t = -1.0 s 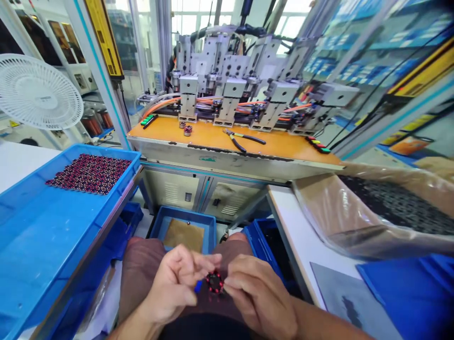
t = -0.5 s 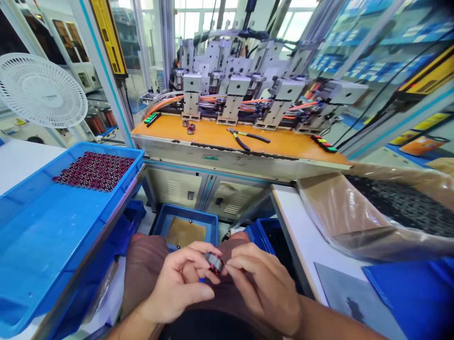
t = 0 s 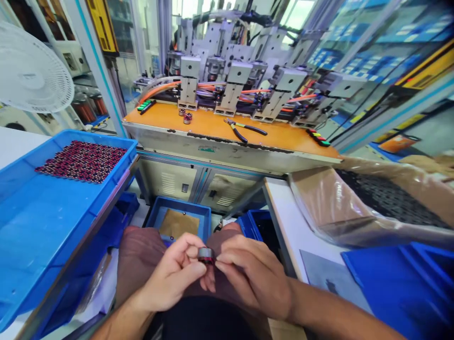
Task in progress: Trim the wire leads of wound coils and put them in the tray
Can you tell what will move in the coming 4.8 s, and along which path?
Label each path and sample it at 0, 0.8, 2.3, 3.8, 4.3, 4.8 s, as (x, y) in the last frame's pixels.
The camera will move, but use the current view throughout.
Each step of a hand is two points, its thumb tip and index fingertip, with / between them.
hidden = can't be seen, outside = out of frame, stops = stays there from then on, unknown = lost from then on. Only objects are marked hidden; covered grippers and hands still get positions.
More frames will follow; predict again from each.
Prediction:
red wound coil: (206, 255) (209, 242) (210, 238) (207, 244) (184, 231) (164, 230)
cutting pliers with black and green handles: (240, 129) (240, 129) (240, 129) (240, 129) (240, 116) (239, 138)
left hand: (205, 266)/(206, 258) (209, 253)/(206, 242) (199, 244)/(196, 228) (202, 252)/(212, 244) (179, 241)/(185, 236) (161, 241)/(164, 233)
right hand: (223, 261)/(218, 264) (224, 244)/(225, 252) (220, 244)/(219, 235) (220, 250)/(217, 244) (219, 122)/(225, 118) (234, 152)/(239, 144)

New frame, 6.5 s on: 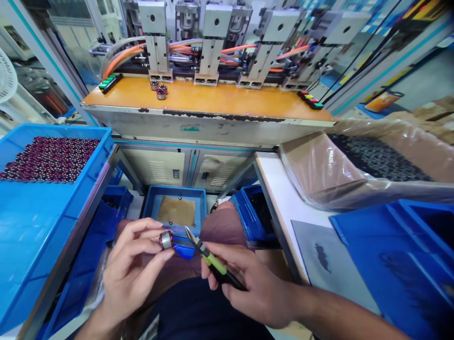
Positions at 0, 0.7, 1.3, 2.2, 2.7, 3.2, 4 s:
red wound coil: (167, 240) (169, 243) (168, 243) (43, 292) (62, 211) (57, 193) hidden
red wound coil: (162, 91) (162, 91) (162, 91) (162, 91) (162, 91) (162, 91) (120, 93)
cutting pliers with black and green handles: (211, 259) (204, 270) (204, 268) hidden hidden (187, 103) (197, 81)
left hand: (163, 252)/(160, 249) (162, 259)/(147, 255) (162, 259)/(146, 257) (31, 297)/(54, 275) (70, 211)/(71, 206) (65, 192)/(67, 183) (133, 87)/(125, 81)
right hand: (221, 292)/(198, 268) (224, 310)/(196, 293) (222, 307)/(199, 293) unknown

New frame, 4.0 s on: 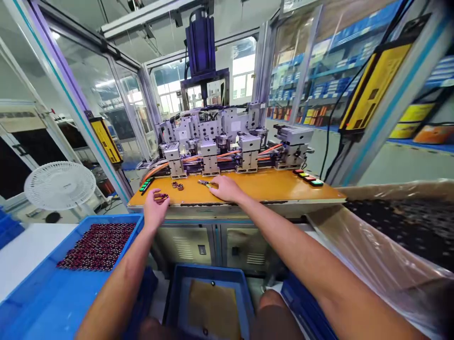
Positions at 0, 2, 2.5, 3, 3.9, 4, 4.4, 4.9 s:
red wound coil: (160, 197) outside outside outside outside outside outside outside
cutting pliers with black and green handles: (210, 184) (217, 196) stops
left hand: (168, 193)/(163, 189) outside outside outside outside outside outside outside

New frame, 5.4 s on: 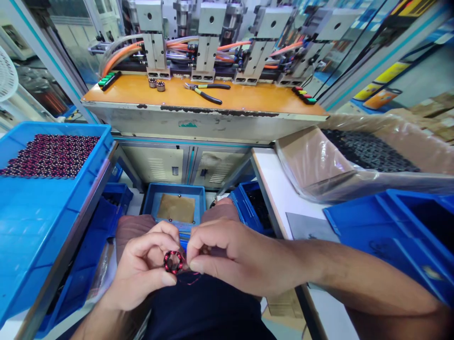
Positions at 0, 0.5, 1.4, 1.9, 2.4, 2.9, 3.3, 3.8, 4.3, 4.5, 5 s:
red wound coil: (174, 263) (176, 273) (182, 252) (177, 249) (185, 248) (183, 247) (177, 238) (172, 259) (164, 240) (167, 237) (176, 248)
left hand: (179, 285)/(179, 254) (170, 296)/(181, 260) (181, 265)/(184, 245) (174, 281)/(167, 269) (180, 250)/(193, 251) (161, 271)/(154, 247) (178, 248)/(182, 237) (154, 248)/(183, 260) (166, 256)/(147, 246) (135, 253)/(156, 222) (176, 252)/(184, 240)
right hand: (193, 266)/(199, 278) (191, 280)/(185, 268) (197, 256)/(191, 260) (193, 244)/(192, 247) (197, 260)/(194, 257) (197, 240)/(195, 244) (196, 244)/(192, 248) (186, 262)/(184, 263) (178, 233)/(179, 236) (178, 240)/(178, 241) (185, 244)/(183, 245)

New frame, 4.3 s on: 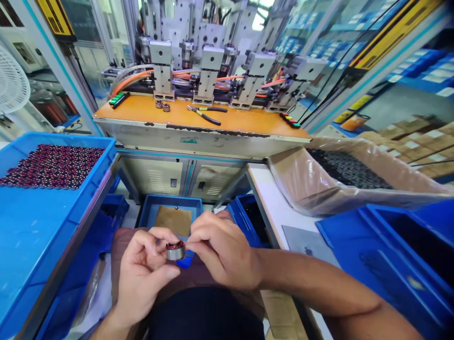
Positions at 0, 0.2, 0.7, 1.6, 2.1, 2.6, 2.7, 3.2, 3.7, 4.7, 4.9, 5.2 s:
red wound coil: (175, 250) (181, 247) (188, 258) (181, 241) (185, 240) (186, 237) (186, 236) (187, 239) (189, 238) (143, 228) (148, 226) (159, 227)
cutting pliers with black and green handles: (204, 112) (204, 112) (204, 112) (204, 112) (204, 112) (204, 112) (204, 112) (204, 112) (204, 112) (204, 116) (212, 133) (212, 235)
left hand: (177, 267)/(158, 257) (152, 262)/(167, 233) (187, 262)/(192, 251) (181, 254)/(174, 243) (168, 234)/(168, 229) (190, 245)/(186, 226) (187, 243)/(187, 226) (188, 246)/(190, 232) (184, 248)/(194, 233) (141, 241)/(144, 231) (147, 239)/(149, 230) (158, 240)/(160, 231)
right hand: (191, 242)/(191, 246) (192, 249)/(190, 251) (200, 252)/(195, 254) (186, 258)/(196, 258) (183, 258)/(180, 241) (198, 244)/(191, 233) (199, 241)/(189, 233) (193, 243)/(193, 245) (213, 250)/(199, 243) (197, 121)/(205, 120) (216, 146)/(214, 132) (215, 256)/(202, 227)

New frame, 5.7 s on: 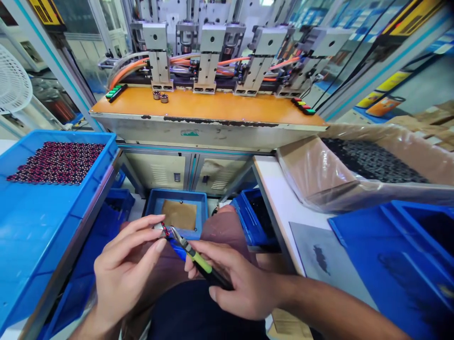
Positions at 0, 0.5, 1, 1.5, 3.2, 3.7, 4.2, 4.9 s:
red wound coil: (162, 230) (164, 229) (162, 231) (163, 237) (55, 254) (74, 209) (78, 196) hidden
cutting pliers with black and green handles: (201, 262) (203, 254) (206, 261) (195, 262) (200, 109) (199, 109) (198, 108) (190, 94)
left hand: (160, 244)/(162, 234) (160, 242)/(164, 234) (160, 247)/(140, 238) (157, 253)/(142, 242) (47, 258)/(66, 244) (81, 210)/(80, 205) (84, 200)/(81, 193) (164, 95)/(153, 89)
right hand: (213, 295)/(184, 244) (210, 285)/(185, 258) (222, 295)/(188, 247) (216, 303)/(182, 273) (202, 117)/(205, 111) unknown

